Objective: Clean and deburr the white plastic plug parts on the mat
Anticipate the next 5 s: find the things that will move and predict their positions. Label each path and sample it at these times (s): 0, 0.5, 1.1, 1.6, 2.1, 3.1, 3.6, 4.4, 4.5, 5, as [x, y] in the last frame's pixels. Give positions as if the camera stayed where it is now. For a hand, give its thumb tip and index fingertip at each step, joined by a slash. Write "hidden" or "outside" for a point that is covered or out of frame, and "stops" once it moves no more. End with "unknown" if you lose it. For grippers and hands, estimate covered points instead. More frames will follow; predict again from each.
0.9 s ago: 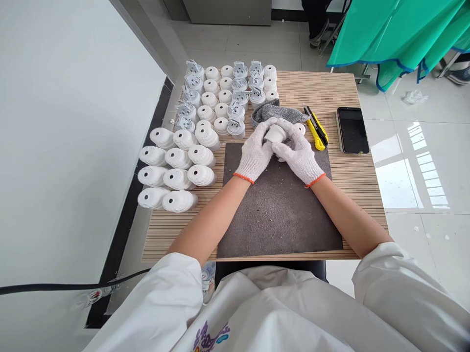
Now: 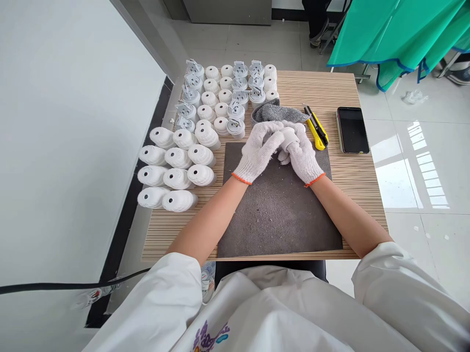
left hand: [281, 130]/[283, 131] [285, 131]/[282, 133] [277, 128]/[277, 136] [275, 124]/[276, 137] [273, 120]/[274, 121] [273, 124]/[272, 134] [268, 134]/[275, 131] [269, 129]/[271, 134] [269, 131]/[274, 133] [278, 133]/[278, 130]
right hand: [282, 135]/[282, 124] [280, 134]/[278, 127] [277, 139]/[275, 129] [277, 142]/[274, 129] [278, 139]/[281, 121] [273, 147]/[274, 121] [285, 128]/[284, 119] [269, 148]/[277, 121] [271, 145]/[281, 118] [272, 146]/[279, 118]

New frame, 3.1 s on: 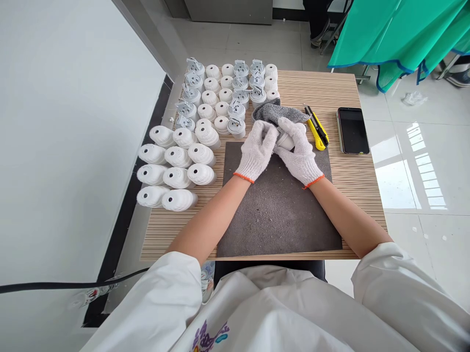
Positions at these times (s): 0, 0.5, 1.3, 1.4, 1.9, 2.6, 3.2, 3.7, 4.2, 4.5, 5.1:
white plastic plug part: [283, 140] [283, 135] [283, 139] [285, 137] [283, 135] [279, 140] [273, 132] [273, 134] [287, 134] [286, 138] [284, 139]
left hand: [274, 123]/[272, 133] [269, 134]/[275, 131] [270, 129]/[272, 134] [269, 130]/[274, 133] [279, 133]/[278, 130] [276, 138]/[273, 140] [272, 131]/[273, 122] [273, 132]/[275, 123] [283, 134]/[283, 124] [277, 129]/[280, 133] [280, 129]/[281, 130]
right hand: [273, 147]/[275, 121] [285, 128]/[284, 119] [270, 148]/[277, 121] [271, 145]/[282, 118] [272, 145]/[280, 117] [274, 152]/[270, 126] [272, 148]/[279, 121] [272, 148]/[277, 123] [285, 135]/[285, 123] [281, 138]/[281, 124] [281, 141]/[279, 124]

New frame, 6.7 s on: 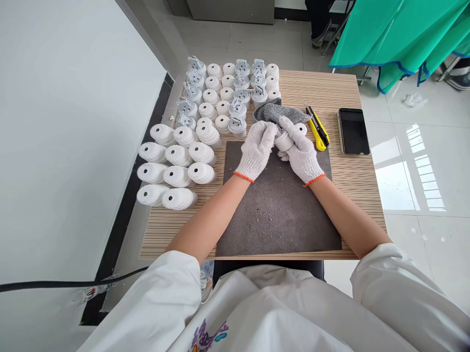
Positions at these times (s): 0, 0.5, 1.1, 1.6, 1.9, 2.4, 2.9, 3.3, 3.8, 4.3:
left hand: [273, 120]/[274, 134] [271, 123]/[275, 136] [269, 121]/[272, 138] [270, 119]/[272, 139] [263, 120]/[268, 137] [262, 119]/[272, 128] [271, 122]/[276, 131] [271, 123]/[277, 129] [268, 123]/[275, 132] [272, 121]/[275, 126]
right hand: [281, 139]/[277, 120] [285, 129]/[283, 122] [278, 137]/[275, 123] [276, 141]/[273, 128] [277, 139]/[276, 125] [279, 136]/[276, 132] [283, 130]/[277, 138] [280, 130]/[274, 140] [280, 141]/[278, 121] [278, 139]/[276, 131]

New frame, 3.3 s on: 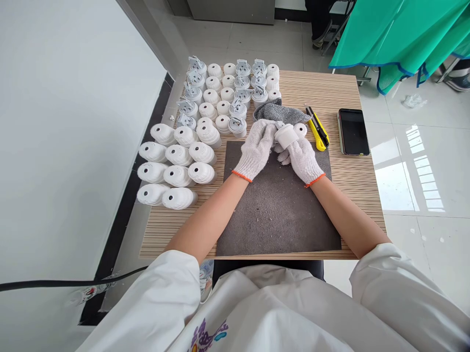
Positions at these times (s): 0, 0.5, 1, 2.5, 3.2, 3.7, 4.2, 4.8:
right hand: [280, 131]/[274, 140] [280, 141]/[278, 121] [278, 139]/[276, 131] [276, 138]/[276, 137] [278, 135]/[274, 133] [282, 130]/[276, 139] [281, 129]/[275, 138] [277, 135]/[276, 136]

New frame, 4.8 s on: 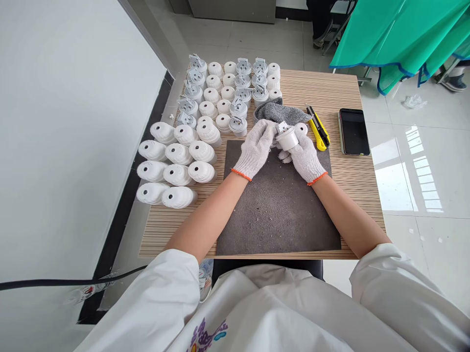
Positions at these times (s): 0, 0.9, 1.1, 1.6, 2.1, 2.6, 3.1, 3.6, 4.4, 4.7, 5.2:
left hand: [273, 118]/[276, 133] [275, 123]/[279, 131] [275, 124]/[279, 131] [278, 120]/[280, 130] [276, 128]/[277, 135] [280, 130]/[283, 137] [276, 125]/[281, 128] [280, 125]/[284, 126] [285, 124]/[287, 128] [278, 116]/[285, 130] [270, 116]/[278, 118]
right hand: [278, 134]/[277, 136] [280, 133]/[277, 135] [280, 132]/[276, 136] [281, 131]/[280, 123] [281, 131]/[281, 120] [285, 131]/[286, 118] [285, 134]/[286, 120] [282, 134]/[284, 120] [296, 122]/[282, 127] [306, 117]/[280, 132] [280, 126]/[279, 129]

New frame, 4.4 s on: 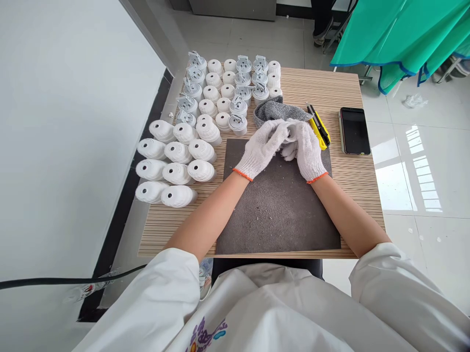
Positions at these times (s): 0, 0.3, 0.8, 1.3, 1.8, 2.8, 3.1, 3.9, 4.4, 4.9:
white plastic plug part: [291, 132] [289, 132] [283, 130] [279, 139] [294, 129] [285, 134] [281, 129] [275, 133] [284, 126] [283, 135]
left hand: [286, 123]/[287, 127] [278, 115]/[285, 129] [271, 115]/[278, 117] [269, 113]/[276, 127] [279, 125]/[283, 129] [294, 138]/[284, 117] [285, 127]/[279, 114] [278, 126]/[281, 121] [283, 125]/[282, 111] [276, 116]/[277, 132]
right hand: [296, 121]/[283, 126] [307, 116]/[280, 131] [280, 125]/[280, 127] [274, 141]/[276, 125] [295, 122]/[281, 133] unknown

